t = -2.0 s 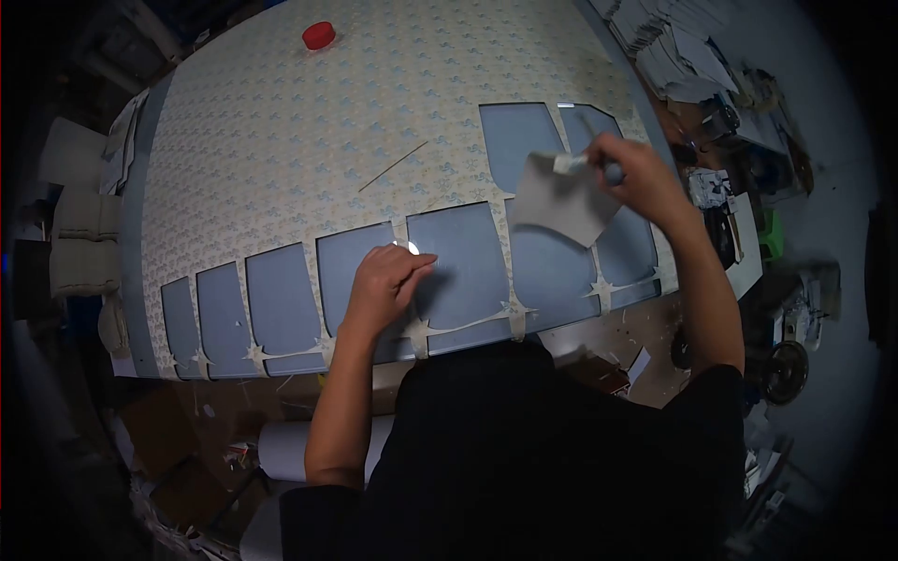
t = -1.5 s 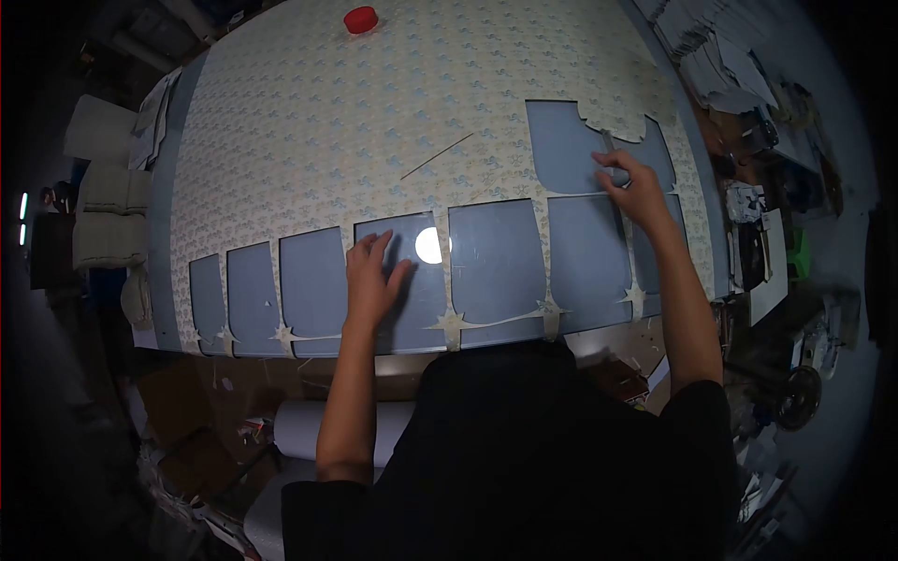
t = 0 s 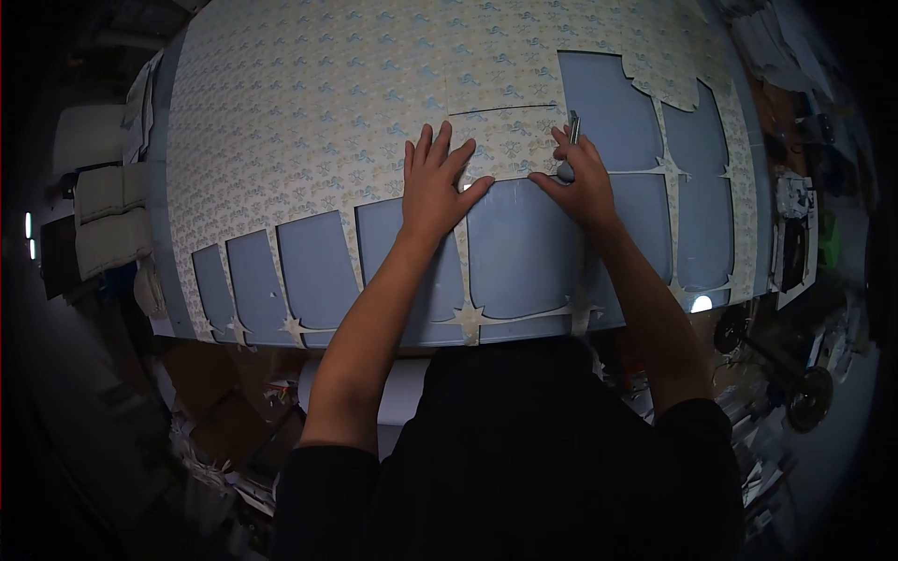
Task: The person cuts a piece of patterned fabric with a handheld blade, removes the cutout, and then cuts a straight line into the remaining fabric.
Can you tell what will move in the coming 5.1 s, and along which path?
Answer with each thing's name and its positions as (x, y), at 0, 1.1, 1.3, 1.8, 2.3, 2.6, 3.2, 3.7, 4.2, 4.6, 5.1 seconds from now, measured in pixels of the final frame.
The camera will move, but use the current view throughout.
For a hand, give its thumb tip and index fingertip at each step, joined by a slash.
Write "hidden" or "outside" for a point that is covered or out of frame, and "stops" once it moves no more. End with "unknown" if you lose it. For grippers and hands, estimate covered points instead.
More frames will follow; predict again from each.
right hand: (535, 180)/(558, 162) (536, 182)/(555, 145) (537, 180)/(555, 140) (536, 179)/(555, 131) (535, 180)/(552, 146) (534, 179)/(557, 159) stops

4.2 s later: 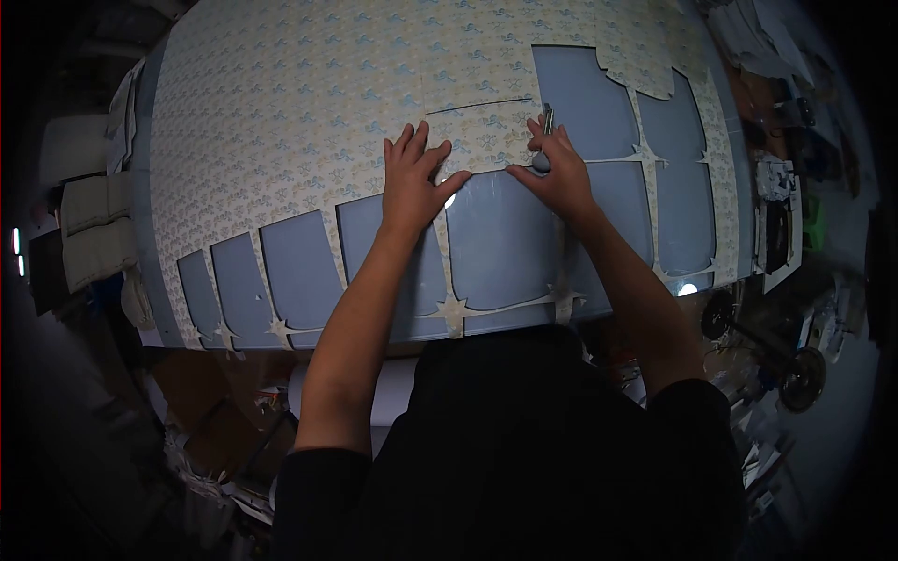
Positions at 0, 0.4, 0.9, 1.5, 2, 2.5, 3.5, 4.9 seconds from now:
grey-handled cutting blade: (544, 139) (545, 138) (544, 138) (545, 140) (545, 139) (546, 138) (604, 171) (552, 163)
right hand: (512, 171)/(533, 149) (512, 171)/(531, 146) (511, 173)/(532, 151) (512, 171)/(535, 153) (512, 170)/(530, 123) (512, 170)/(531, 122) (597, 163)/(611, 152) (546, 172)/(555, 162)

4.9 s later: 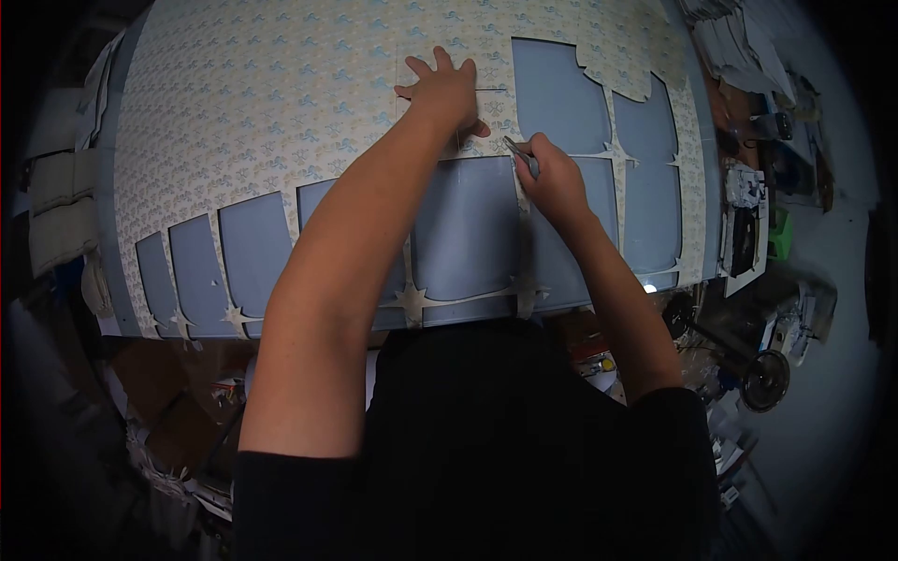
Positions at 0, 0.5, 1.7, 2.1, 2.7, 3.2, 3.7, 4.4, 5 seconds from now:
grey-handled cutting blade: (522, 154) (532, 141) (541, 139) (532, 152) (525, 145) (529, 120) (506, 40) (511, 26) (414, 27)
left hand: (483, 132)/(467, 67) (480, 134)/(468, 71) (478, 133)/(466, 69) (494, 116)/(472, 52) (493, 112)/(472, 53) (493, 112)/(472, 52) (492, 120)/(472, 50) stops
right hand: (515, 162)/(525, 153) (532, 147)/(534, 136) (534, 155)/(533, 142) (523, 151)/(537, 150) (516, 143)/(532, 143) (519, 118)/(535, 114) (496, 43)/(508, 35) (511, 30)/(509, 19) (416, 36)/(412, 25)

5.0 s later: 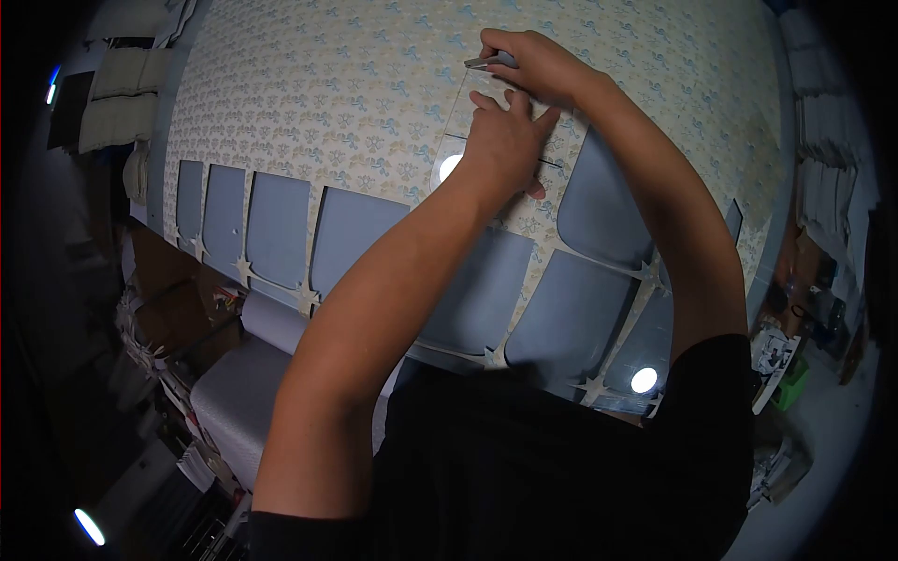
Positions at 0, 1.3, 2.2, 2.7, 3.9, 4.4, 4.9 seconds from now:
grey-handled cutting blade: (490, 60) (560, 233) (553, 237) (559, 239) (490, 233) (453, 223) (452, 218)
left hand: (529, 189)/(553, 107) (493, 209)/(511, 126) unknown
right hand: (489, 71)/(488, 57) (563, 240)/(551, 232) (555, 242)/(552, 234) (552, 246)/(545, 234) (489, 239)/(489, 228) (452, 228)/(458, 219) (444, 220)/(454, 212)

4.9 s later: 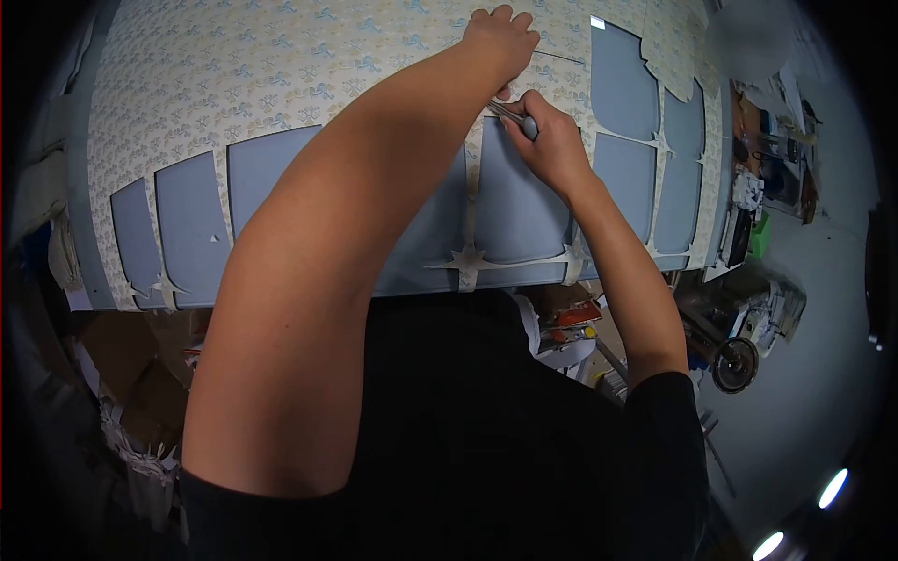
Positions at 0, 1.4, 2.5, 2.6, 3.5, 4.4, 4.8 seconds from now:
grey-handled cutting blade: (515, 118) (528, 91) (507, 91) (507, 88) (513, 78) (512, 81) (501, 86)
clear plastic template: (537, 53) (528, 51) (508, 46) (506, 45) (527, 60) stops
left hand: (492, 92)/(526, 43) (477, 81)/(490, 30) (456, 102)/(456, 55) (453, 103)/(451, 56) (443, 107)/(433, 65) (448, 100)/(436, 61) (445, 91)/(433, 53)
right hand: (506, 122)/(517, 112) (524, 101)/(524, 89) (505, 100)/(498, 85) (505, 97)/(496, 83) (522, 89)/(517, 79) (519, 95)/(516, 82) (507, 102)/(500, 91)

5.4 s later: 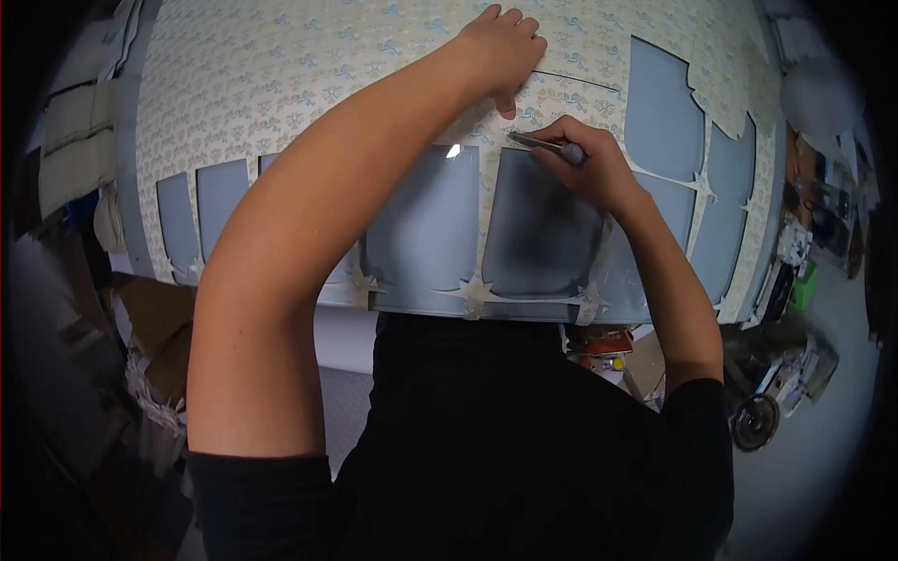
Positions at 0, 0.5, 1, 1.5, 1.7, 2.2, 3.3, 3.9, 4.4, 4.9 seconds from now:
grey-handled cutting blade: (549, 146) (520, 146) (505, 133) (510, 83) (508, 59) (516, 17) (559, 119) (646, 164) (696, 186) (483, 118)
clear plastic template: (565, 79) (566, 77) (571, 80) (568, 79) (567, 77) (565, 81) (357, 107) (350, 110) (356, 101) (398, 70)
patterned fabric cutout: hidden hidden hidden hidden hidden hidden (553, 86) (576, 125) (708, 115) (683, 136)
left hand: (476, 80)/(478, 39) (488, 78)/(501, 41) (495, 85)/(512, 54) (502, 82)/(518, 53) (507, 75)/(523, 48) (519, 62)/(532, 39) (293, 107)/(293, 73) (511, 202)/(502, 182) (393, 169)/(388, 116) (384, 143)/(367, 94)
right hand: (538, 159)/(532, 147) (505, 145)/(519, 142) (492, 124)/(508, 130) (497, 73)/(513, 80) (497, 58)/(515, 57) (503, 12)/(519, 13) (568, 146)/(552, 114) (621, 183)/(628, 165) (668, 184)/(681, 174) (453, 146)/(467, 96)

